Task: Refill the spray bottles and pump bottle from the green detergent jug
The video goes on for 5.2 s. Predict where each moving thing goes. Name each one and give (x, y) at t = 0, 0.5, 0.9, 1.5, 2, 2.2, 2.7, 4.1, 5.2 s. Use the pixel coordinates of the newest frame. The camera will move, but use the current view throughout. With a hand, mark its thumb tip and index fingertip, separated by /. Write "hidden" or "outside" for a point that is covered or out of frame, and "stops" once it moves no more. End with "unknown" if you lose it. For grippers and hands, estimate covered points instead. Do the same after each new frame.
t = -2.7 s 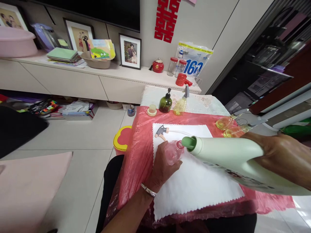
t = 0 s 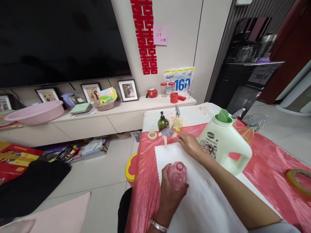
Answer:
grey and pink trigger spray head: (167, 133) (199, 125) (188, 151) (188, 173) (185, 170) (185, 168) (182, 163) stops
right hand: (174, 141)/(176, 138) (190, 139)/(194, 147) (180, 161)/(182, 164) (182, 178)/(176, 160) (189, 179)/(184, 157) (190, 173)/(184, 160) (186, 164)/(183, 165) (185, 166)/(183, 165) (184, 164)/(185, 171)

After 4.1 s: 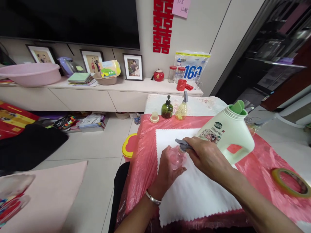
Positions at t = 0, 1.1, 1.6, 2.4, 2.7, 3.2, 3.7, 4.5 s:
grey and pink trigger spray head: (184, 144) (187, 145) (180, 146) (177, 149) (177, 149) (176, 148) (173, 147) (179, 147)
left hand: (185, 169)/(170, 147) (184, 152)/(179, 146) unknown
right hand: (189, 149)/(186, 149) (191, 146)/(190, 152) (184, 151)/(178, 144) (179, 155)/(179, 147) (178, 154)/(178, 148) (175, 154)/(179, 149) (177, 152)/(181, 152) (180, 153)/(179, 151)

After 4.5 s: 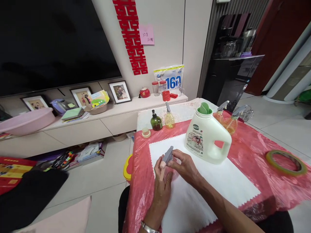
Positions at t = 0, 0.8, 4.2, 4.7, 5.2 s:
pink translucent spray bottle: (169, 171) (180, 169) (245, 138) stops
grey and pink trigger spray head: (167, 157) (173, 134) (257, 122) stops
yellow ribbed spray bottle: (169, 119) (169, 119) (171, 118) (172, 118) (170, 152)
left hand: (169, 169)/(164, 158) (186, 188)/(177, 159) (172, 118)/(167, 112) (171, 111)/(170, 111) (171, 143)/(166, 140)
right hand: (167, 163)/(167, 161) (187, 159)/(180, 141) unknown

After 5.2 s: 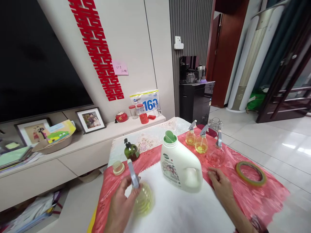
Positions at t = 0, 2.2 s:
yellow ribbed spray bottle: (141, 196) (138, 222)
right hand: (209, 171)/(209, 171) (137, 217)/(137, 191)

